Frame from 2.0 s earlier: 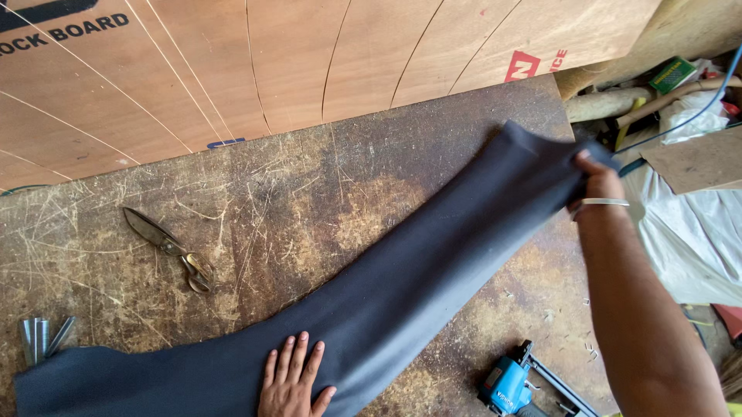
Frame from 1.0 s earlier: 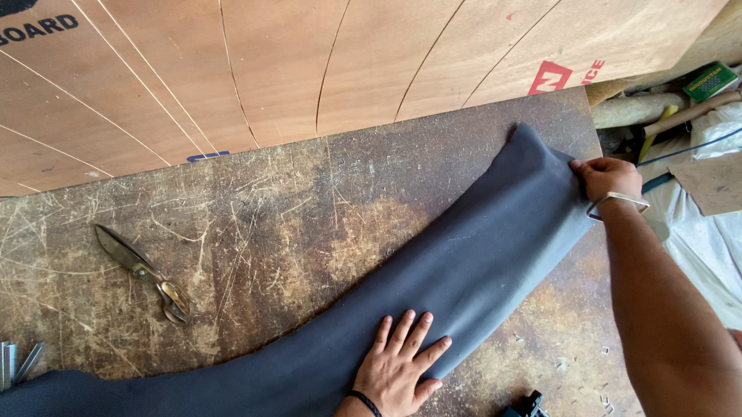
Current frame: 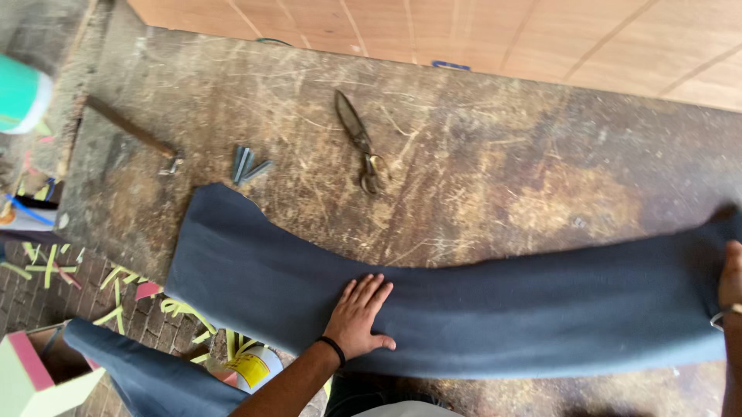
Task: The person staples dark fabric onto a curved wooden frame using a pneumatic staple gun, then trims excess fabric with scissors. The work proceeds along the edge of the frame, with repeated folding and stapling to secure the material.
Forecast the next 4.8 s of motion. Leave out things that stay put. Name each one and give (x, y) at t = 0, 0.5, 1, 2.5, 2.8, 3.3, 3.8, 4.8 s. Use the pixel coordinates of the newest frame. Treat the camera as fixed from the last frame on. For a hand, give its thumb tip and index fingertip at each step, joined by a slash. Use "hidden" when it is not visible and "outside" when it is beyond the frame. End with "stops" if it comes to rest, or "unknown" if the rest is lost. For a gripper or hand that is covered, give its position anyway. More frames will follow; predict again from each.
dark fabric with pale backing: (435, 319) (392, 327) (326, 307) (332, 315) (346, 311) (353, 306) (317, 298) (317, 294)
curved wooden frame panel: hidden hidden (323, 268) (338, 271) (345, 266) (352, 265) (320, 254) (317, 251)
left hand: (395, 346)/(388, 280) (334, 351)/(324, 311) (289, 293)/(287, 281) (523, 278)/(509, 270) (518, 276)/(503, 275) (512, 283)/(500, 280) (526, 296)/(525, 276) (546, 282)/(529, 280)
right hand: (728, 224)/(708, 233) (732, 276)/(730, 264) (625, 367)/(646, 341) (558, 296)/(555, 300) (550, 290)/(549, 302) (552, 307)/(552, 317) (520, 310)/(525, 306) outside/(617, 415)

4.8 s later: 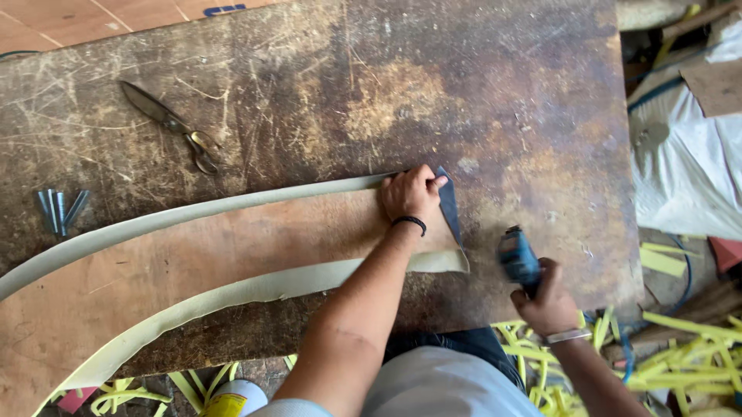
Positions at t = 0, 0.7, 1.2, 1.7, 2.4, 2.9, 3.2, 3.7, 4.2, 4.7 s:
dark fabric with pale backing: (232, 294) (235, 286) (243, 289) (257, 293) (228, 296) (231, 293) (237, 297) (222, 298) (215, 303) (216, 300)
curved wooden frame panel: (209, 251) (216, 246) (222, 246) (230, 251) (197, 259) (206, 256) (210, 253) (197, 257) stops
blue pneumatic staple gun: (522, 263) (499, 196) (561, 197) (561, 197) (561, 197) (561, 197) (561, 197) (545, 186) (467, 256) (468, 255)
left hand: (443, 174)/(429, 180) (443, 175)/(434, 182) (441, 176)/(433, 174) (427, 199)/(399, 179) (454, 230)/(404, 173) (444, 238)/(399, 174) (446, 237)/(401, 172) (448, 239)/(407, 176) (443, 232)/(404, 172) (440, 229)/(422, 179)
right hand: (518, 288)/(543, 258) (501, 223)/(516, 215) (459, 264)/(470, 232) (476, 257)/(483, 266) (437, 253)/(443, 247) (439, 247)/(445, 260) (435, 282)/(442, 281) (522, 212)/(561, 180) (471, 253)/(467, 258) (473, 249)/(457, 254)

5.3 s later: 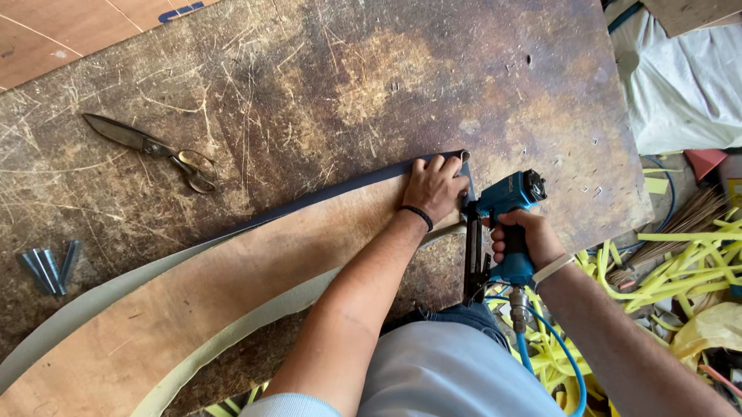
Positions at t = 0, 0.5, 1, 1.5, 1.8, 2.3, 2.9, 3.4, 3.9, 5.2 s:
dark fabric with pale backing: (261, 315) (260, 307) (256, 311) (252, 316) (253, 328) (268, 307) (268, 228) (258, 302) (259, 307) (271, 315)
blue pneumatic staple gun: (504, 220) (505, 196) (503, 182) (552, 157) (528, 153) (536, 155) (536, 155) (526, 140) (509, 169) (530, 153)
left hand: (450, 186)/(458, 189) (451, 200)/(465, 185) (454, 202)/(461, 186) (439, 176)/(442, 155) (431, 150)/(424, 147) (435, 139)/(436, 137) (454, 164)/(452, 158) (446, 195)/(447, 167) (459, 195)/(457, 169) (472, 210)/(450, 159)
right hand: (505, 218)/(488, 224) (506, 193)/(494, 201) (502, 176)/(489, 185) (530, 173)/(541, 169) (483, 181)/(496, 158) (447, 157)/(453, 157) (448, 198)/(446, 188) (514, 178)/(542, 142) (501, 186)/(505, 190) (465, 230)/(461, 235)

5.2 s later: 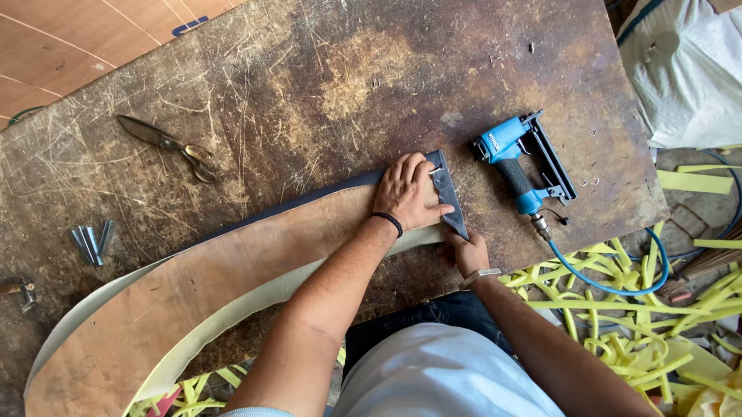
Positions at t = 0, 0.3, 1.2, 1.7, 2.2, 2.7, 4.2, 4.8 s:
dark fabric with pale backing: (249, 303) (252, 300) (248, 293) (250, 293) (253, 295) (258, 288) (223, 280) (280, 269)
curved wooden frame panel: (220, 272) (223, 267) (221, 262) (222, 262) (224, 264) (230, 259) (182, 251) (281, 216)
blue pneumatic staple gun: (519, 162) (519, 162) (519, 162) (512, 144) (488, 226) (487, 222) (389, 296) (330, 254)
left hand: (449, 216)/(429, 163) (451, 221)/(429, 162) (445, 228)/(446, 181) (450, 206)/(446, 186) (452, 196)/(452, 184) (449, 194)/(455, 184) (114, 289)/(82, 263) (174, 249)/(151, 233)
right hand: (450, 233)/(446, 238) (452, 236)/(452, 242) (448, 198)/(439, 208) (501, 181)/(533, 148) (487, 255)/(500, 257) (482, 252)/(497, 255) (380, 326)/(405, 330) (342, 284)/(344, 239)

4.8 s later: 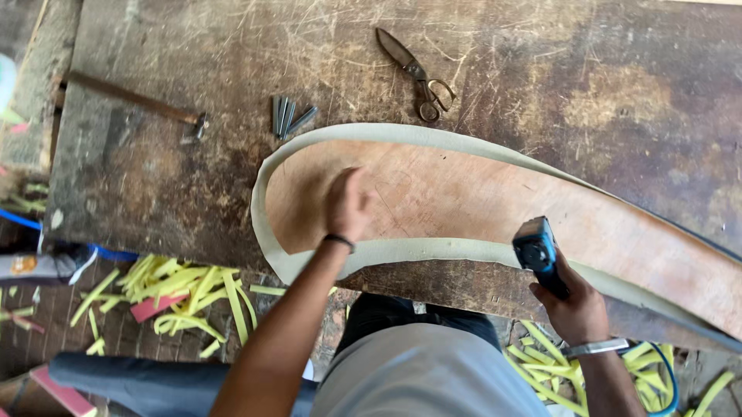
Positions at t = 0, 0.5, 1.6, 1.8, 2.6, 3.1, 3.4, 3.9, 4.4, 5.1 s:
dark fabric with pale backing: (464, 249) (445, 253) (413, 140) (431, 144) (444, 150) (446, 147) (459, 143) (446, 143) (455, 116) (434, 215)
curved wooden frame panel: (493, 203) (453, 197) (428, 193) (429, 195) (445, 182) (447, 205) (479, 193) (468, 194) (447, 172) (423, 143)
blue pneumatic staple gun: (540, 255) (501, 204) (483, 201) (483, 201) (483, 201) (478, 194) (338, 185) (300, 183) (434, 174) (403, 133)
left hand: (372, 189)/(364, 167) (275, 184)/(263, 176) (291, 183)/(291, 183) (292, 140)/(318, 151) (330, 187)/(348, 161) (337, 192)/(349, 167) (341, 193)/(349, 170) (336, 203)/(347, 169) (324, 165)/(324, 151) (301, 208)/(300, 209)
right hand: (538, 286)/(559, 248) (502, 231)/(502, 200) (315, 152)/(316, 174) (321, 161)/(320, 182) (405, 196)/(406, 183) (474, 224)/(502, 195) (354, 204)/(364, 207) (323, 198)/(333, 206) (447, 207)/(463, 163) (428, 167)/(428, 138)

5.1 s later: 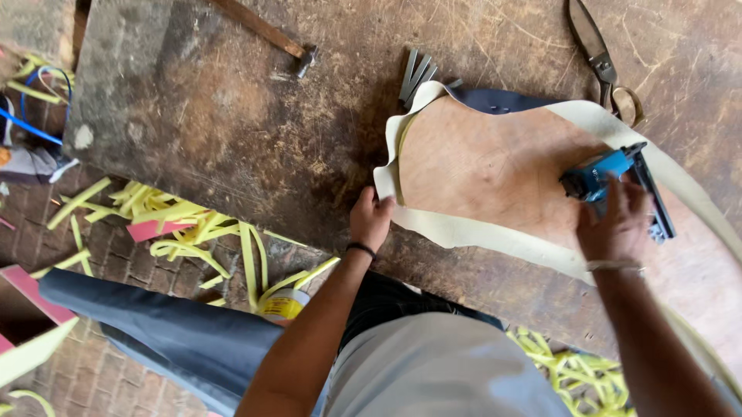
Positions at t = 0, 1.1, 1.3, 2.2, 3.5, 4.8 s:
dark fabric with pale backing: (545, 255) (559, 136) (556, 140) (550, 267) (546, 261) (584, 142)
curved wooden frame panel: (562, 174) (536, 192) (532, 189) (556, 191) (548, 190) (546, 207)
blue pneumatic staple gun: (612, 183) (585, 208) (585, 208) (601, 190) (604, 184) (602, 201)
left hand: (397, 203)/(390, 202) (404, 170)/(428, 159) (394, 203)/(422, 196) (437, 205)/(431, 199) (405, 146)/(393, 148) (426, 175)/(430, 176)
right hand: (581, 212)/(604, 184) (419, 228)/(431, 239) (415, 226)/(432, 237) (576, 210)/(603, 189) (593, 212)/(624, 178) (438, 193)/(437, 197)

